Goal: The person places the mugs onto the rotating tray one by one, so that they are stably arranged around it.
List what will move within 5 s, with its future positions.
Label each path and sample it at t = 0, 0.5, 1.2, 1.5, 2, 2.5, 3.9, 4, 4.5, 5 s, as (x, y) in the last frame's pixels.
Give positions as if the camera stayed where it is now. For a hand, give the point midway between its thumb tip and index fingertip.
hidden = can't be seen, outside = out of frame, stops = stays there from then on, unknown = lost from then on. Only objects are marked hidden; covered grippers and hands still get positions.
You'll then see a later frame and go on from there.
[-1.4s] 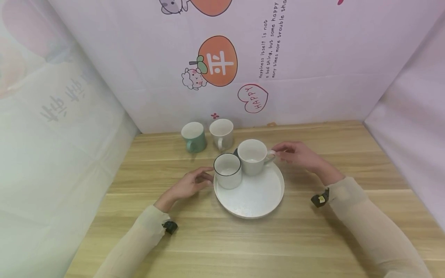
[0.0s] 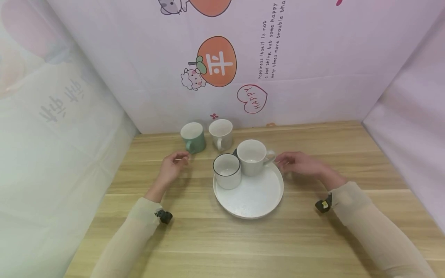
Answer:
black-rimmed white mug: (227, 171) (227, 171) (230, 167) (229, 168) (230, 167) (230, 168) (235, 163) stops
wide cream mug: (252, 157) (252, 157) (256, 159) (256, 159) (256, 158) (256, 158) (264, 162) stops
left hand: (192, 156) (189, 151) (190, 148) (191, 147) (194, 146) stops
right hand: (282, 166) (280, 168) (283, 173) (283, 169) (282, 171) (284, 173) (284, 175) stops

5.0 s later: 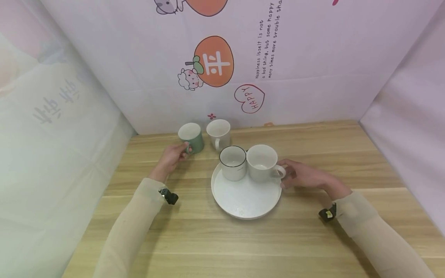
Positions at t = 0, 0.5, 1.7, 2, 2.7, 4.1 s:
green mug: (191, 137) (191, 139) (189, 143) (189, 143) (191, 146) (220, 162)
left hand: (194, 147) (194, 147) (190, 153) (190, 154) (189, 159) (211, 180)

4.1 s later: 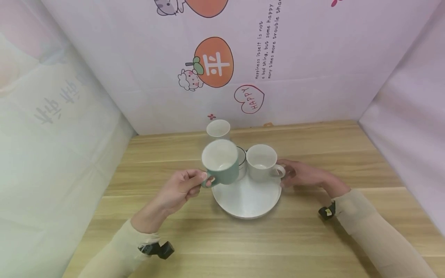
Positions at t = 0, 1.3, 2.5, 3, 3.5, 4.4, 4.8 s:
green mug: (221, 161) (251, 182) (263, 190) stops
left hand: (213, 180) (242, 199) (255, 206) (249, 205) (253, 213) (255, 209) (247, 204)

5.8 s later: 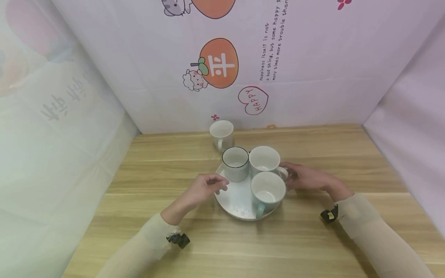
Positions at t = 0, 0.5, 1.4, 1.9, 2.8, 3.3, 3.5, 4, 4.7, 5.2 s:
left hand: (231, 184) (222, 172) (220, 155) (222, 150) (223, 146) (219, 146) (221, 147) stops

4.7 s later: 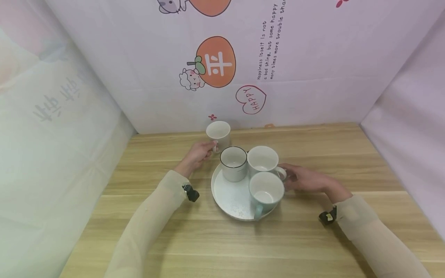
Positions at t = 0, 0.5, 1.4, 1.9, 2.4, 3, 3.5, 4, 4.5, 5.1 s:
tapered white mug: (218, 136) (218, 136) (214, 137) (210, 137) (209, 139) (205, 140) (205, 143) (202, 143) (206, 149) (217, 161)
left hand: (222, 146) (221, 146) (217, 147) (211, 147) (208, 150) (205, 152) (202, 156) (198, 160) (197, 167) (206, 179)

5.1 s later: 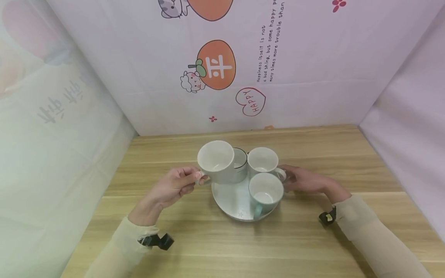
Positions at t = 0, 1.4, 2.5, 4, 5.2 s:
tapered white mug: (218, 161) (231, 184) stops
left hand: (206, 178) (218, 200) (221, 199) (216, 187) (211, 180)

